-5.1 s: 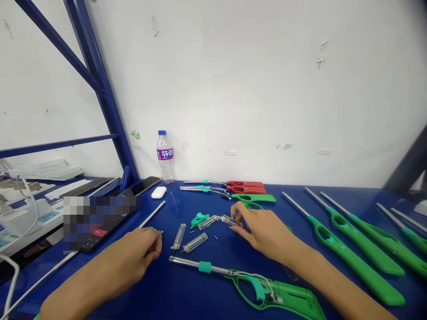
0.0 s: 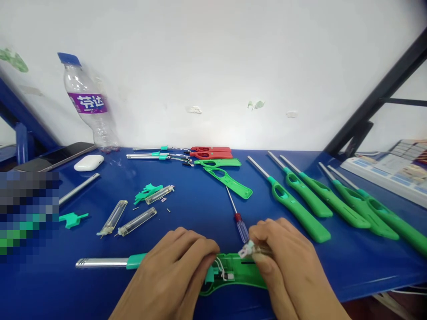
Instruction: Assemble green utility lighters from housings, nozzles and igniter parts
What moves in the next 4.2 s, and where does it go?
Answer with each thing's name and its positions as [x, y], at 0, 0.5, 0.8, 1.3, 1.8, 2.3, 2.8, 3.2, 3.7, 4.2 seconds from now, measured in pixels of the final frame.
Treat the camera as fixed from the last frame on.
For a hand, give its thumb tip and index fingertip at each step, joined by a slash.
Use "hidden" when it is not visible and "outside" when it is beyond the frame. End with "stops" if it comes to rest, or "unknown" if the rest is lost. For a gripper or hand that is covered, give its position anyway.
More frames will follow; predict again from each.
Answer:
open green lighter body with metal nozzle: [212, 270] [213, 275] [212, 276] [212, 281] [208, 283] [208, 283] [206, 282] stops
clear gas tank with white valve: [254, 249] [243, 255] [241, 255] [240, 259] [240, 264] [239, 259] [234, 257] [229, 261] [235, 255] [232, 256]
left hand: [203, 250]/[220, 255] [206, 256]/[222, 261] [209, 253]/[222, 261] [208, 255]/[221, 267] [206, 256]/[220, 268] [207, 256]/[222, 260] [198, 252]/[212, 269] [201, 251]/[215, 267] [202, 252]/[217, 258] [199, 251]/[217, 262]
right hand: [256, 254]/[251, 255] [240, 248]/[236, 258] [237, 251]/[233, 257] [232, 255]/[231, 261] [226, 267]/[232, 268] [232, 258]/[230, 260] [239, 257]/[225, 243] [238, 256]/[221, 245] [235, 251]/[225, 253] [235, 253]/[224, 253]

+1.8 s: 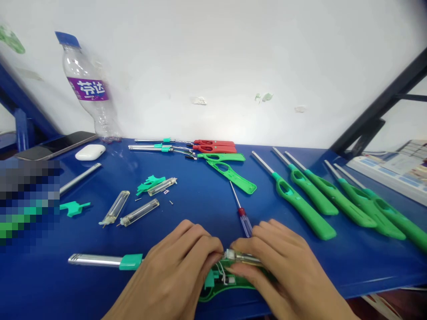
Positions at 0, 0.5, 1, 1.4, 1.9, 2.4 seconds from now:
clear gas tank with white valve: [244, 258] [244, 253] [238, 251] [234, 255] [239, 249] [237, 249]
left hand: [209, 248]/[223, 261] [211, 249]/[226, 253] [202, 244]/[216, 261] [205, 244]/[219, 259] [205, 245]/[220, 251] [203, 243]/[221, 255]
right hand: [230, 260]/[235, 261] [237, 252]/[234, 253] [244, 251]/[229, 236] [243, 250]/[226, 239] [239, 244]/[229, 247] [240, 247]/[228, 247]

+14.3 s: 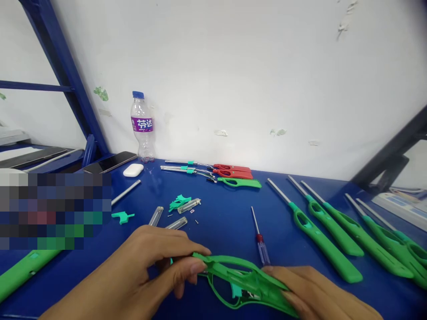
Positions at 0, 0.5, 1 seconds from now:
green housing cover half: [254, 280] [270, 292] [259, 291]
left hand: [200, 262]/[208, 263] [209, 283]/[222, 270] [199, 271]/[207, 278]

